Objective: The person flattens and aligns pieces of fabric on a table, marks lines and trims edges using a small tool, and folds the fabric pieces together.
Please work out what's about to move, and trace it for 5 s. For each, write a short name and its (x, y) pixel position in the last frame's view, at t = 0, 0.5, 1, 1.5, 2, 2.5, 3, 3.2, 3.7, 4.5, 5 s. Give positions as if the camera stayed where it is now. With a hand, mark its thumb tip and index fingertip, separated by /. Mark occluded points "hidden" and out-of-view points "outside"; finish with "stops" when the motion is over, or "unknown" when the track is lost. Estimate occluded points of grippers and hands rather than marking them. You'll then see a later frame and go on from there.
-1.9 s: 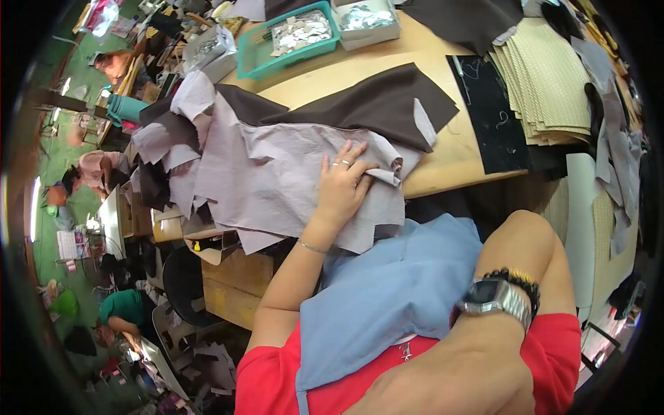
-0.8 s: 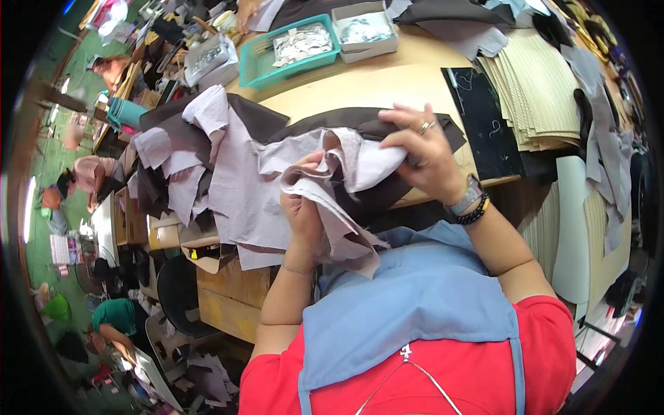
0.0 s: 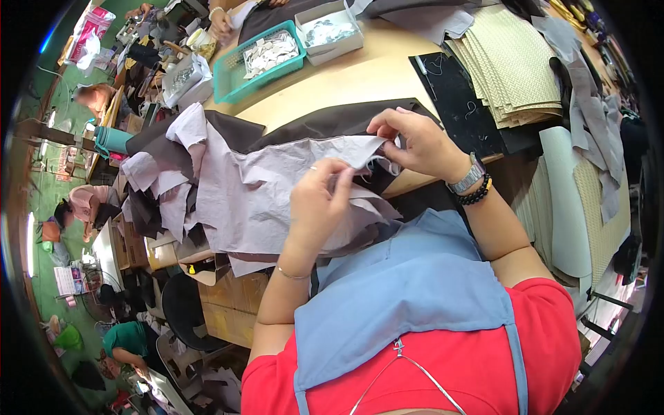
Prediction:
lilac and dark brown sewn fabric piece: (301, 182) (308, 185) (308, 191) (322, 187) (282, 169) (197, 246) (347, 172) (352, 179) (349, 187) (328, 183) (367, 175)
left hand: (352, 171)/(346, 171) (241, 151)/(246, 156) (233, 148)/(235, 150) (308, 165)/(307, 148) (218, 182)/(207, 161) (136, 277)/(121, 251) (324, 108)/(323, 109) (330, 112)/(322, 111) (342, 147)/(352, 144) (293, 156)/(310, 154) (367, 125)/(367, 114)
right hand: (382, 147)/(376, 131) (403, 124)/(396, 116) (379, 175)/(378, 164) (394, 218)/(364, 170) (315, 191)/(293, 161) (248, 354)/(231, 347) (364, 127)/(366, 110) (371, 113)/(381, 82) (357, 144)/(351, 129) (365, 161)/(362, 152) (391, 146)/(384, 140)

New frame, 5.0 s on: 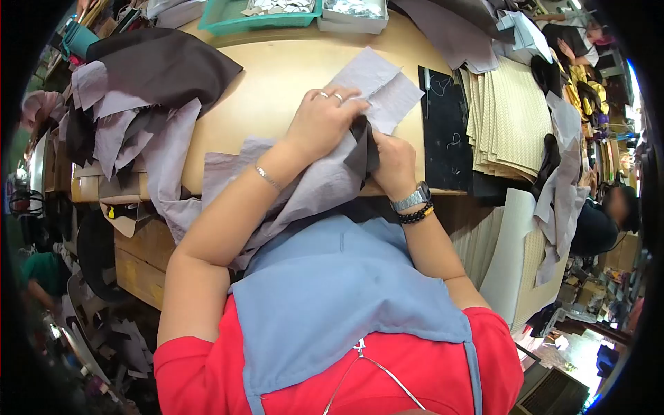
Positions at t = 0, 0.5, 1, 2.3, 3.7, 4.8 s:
lilac and dark brown sewn fabric piece: (332, 166) (325, 166) (313, 178) (321, 173) hidden (318, 179)
small pointed tool with grey-green handle: (426, 83) (426, 83) (426, 83) (426, 83) (381, 133) (370, 145)
left hand: (355, 115)/(359, 103) (327, 119)/(319, 138) (347, 147)/(340, 110) (351, 164)/(343, 102) unknown
right hand: (367, 145)/(363, 137) (369, 151)/(361, 142) (348, 192)/(327, 173) (423, 100)/(432, 103) (356, 140)/(355, 136) (352, 142)/(353, 134)

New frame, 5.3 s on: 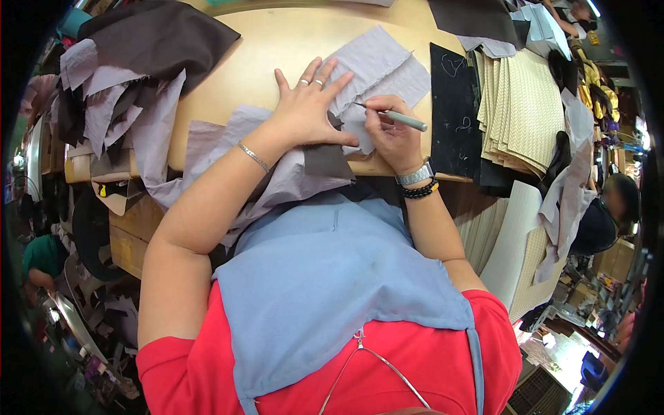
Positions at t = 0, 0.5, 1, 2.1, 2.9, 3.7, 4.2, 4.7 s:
small pointed tool with grey-green handle: (394, 116) (388, 112) (399, 110) (400, 109) (417, 102) (401, 86) (427, 93) (413, 97)
right hand: (368, 111)/(370, 103) (364, 112)/(365, 104) (376, 102)/(379, 94) (378, 102)/(379, 93) (391, 94)/(392, 89) (375, 93)/(372, 92) (400, 88)/(402, 83) (388, 93)/(390, 89)

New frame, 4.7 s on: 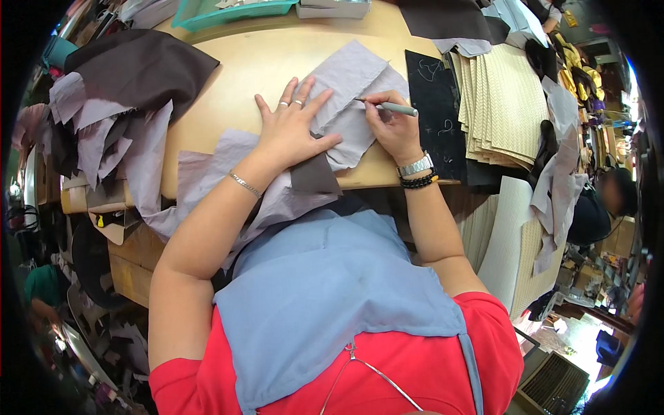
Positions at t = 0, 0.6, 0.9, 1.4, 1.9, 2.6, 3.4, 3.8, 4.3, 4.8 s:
lilac and dark brown sewn fabric piece: (306, 166) (305, 165) (304, 164) (303, 163) (295, 157) stops
small pointed tool with grey-green handle: (391, 107) (405, 85) (407, 79) (411, 69) (447, 60) (420, 72) stops
right hand: (366, 106)/(368, 101) (387, 82)/(390, 78) (390, 76)/(394, 73) (396, 67)/(396, 65) (433, 71)/(437, 70) (368, 87)/(371, 76) (368, 86)/(363, 72) (368, 86)/(364, 73) (367, 89)/(362, 77) (362, 96)/(348, 84)

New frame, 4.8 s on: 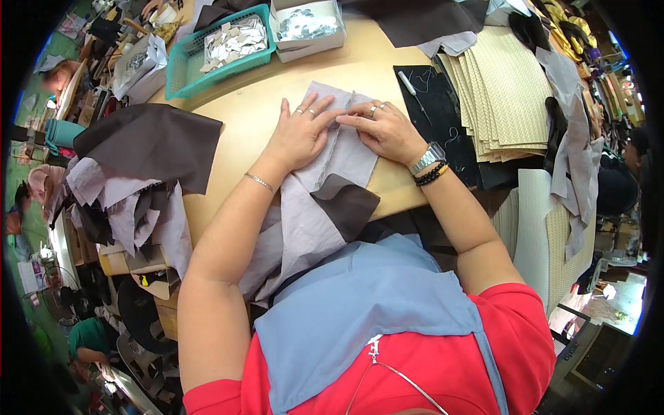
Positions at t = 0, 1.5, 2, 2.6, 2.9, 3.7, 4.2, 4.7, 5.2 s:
left hand: (322, 129)/(339, 111) (323, 130)/(345, 108) (324, 129)/(343, 112) (327, 133)/(347, 117) (326, 133)/(349, 117) (327, 133)/(341, 128) (321, 149)/(332, 147) (317, 167)/(326, 166) (315, 194)/(320, 186)
right hand: (360, 130)/(343, 122) (365, 118)/(357, 103) (365, 120)/(356, 109) (364, 120)/(355, 106) (365, 117)/(357, 96) (361, 126)/(349, 116) (358, 135)/(342, 126) (356, 139)/(340, 133) (358, 147)/(337, 141)

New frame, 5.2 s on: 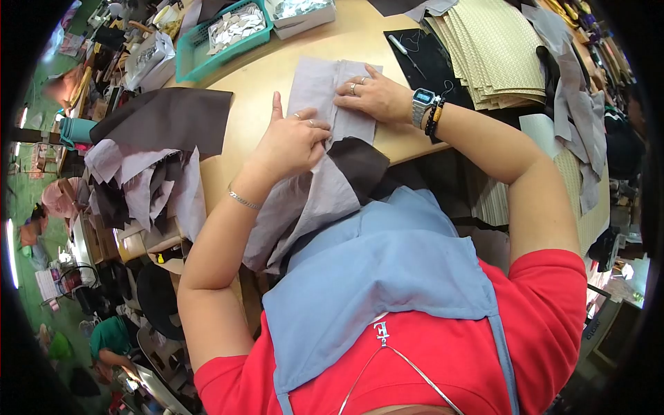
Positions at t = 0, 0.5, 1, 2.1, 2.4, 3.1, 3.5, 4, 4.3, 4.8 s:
left hand: (319, 147)/(324, 140) (327, 174)/(322, 152) (334, 178)/(326, 150) (327, 185)/(318, 159) (327, 184)/(327, 155) (320, 188)/(324, 166) (323, 188)/(323, 164) stops
right hand: (358, 105)/(337, 101) (360, 122)/(331, 116) (366, 132)/(332, 120) (360, 145)/(331, 145) (359, 144)/(335, 142) (359, 150)/(330, 149) (356, 135)/(334, 119) (351, 92)/(339, 73) (351, 94)/(336, 81) (349, 101)/(337, 81)

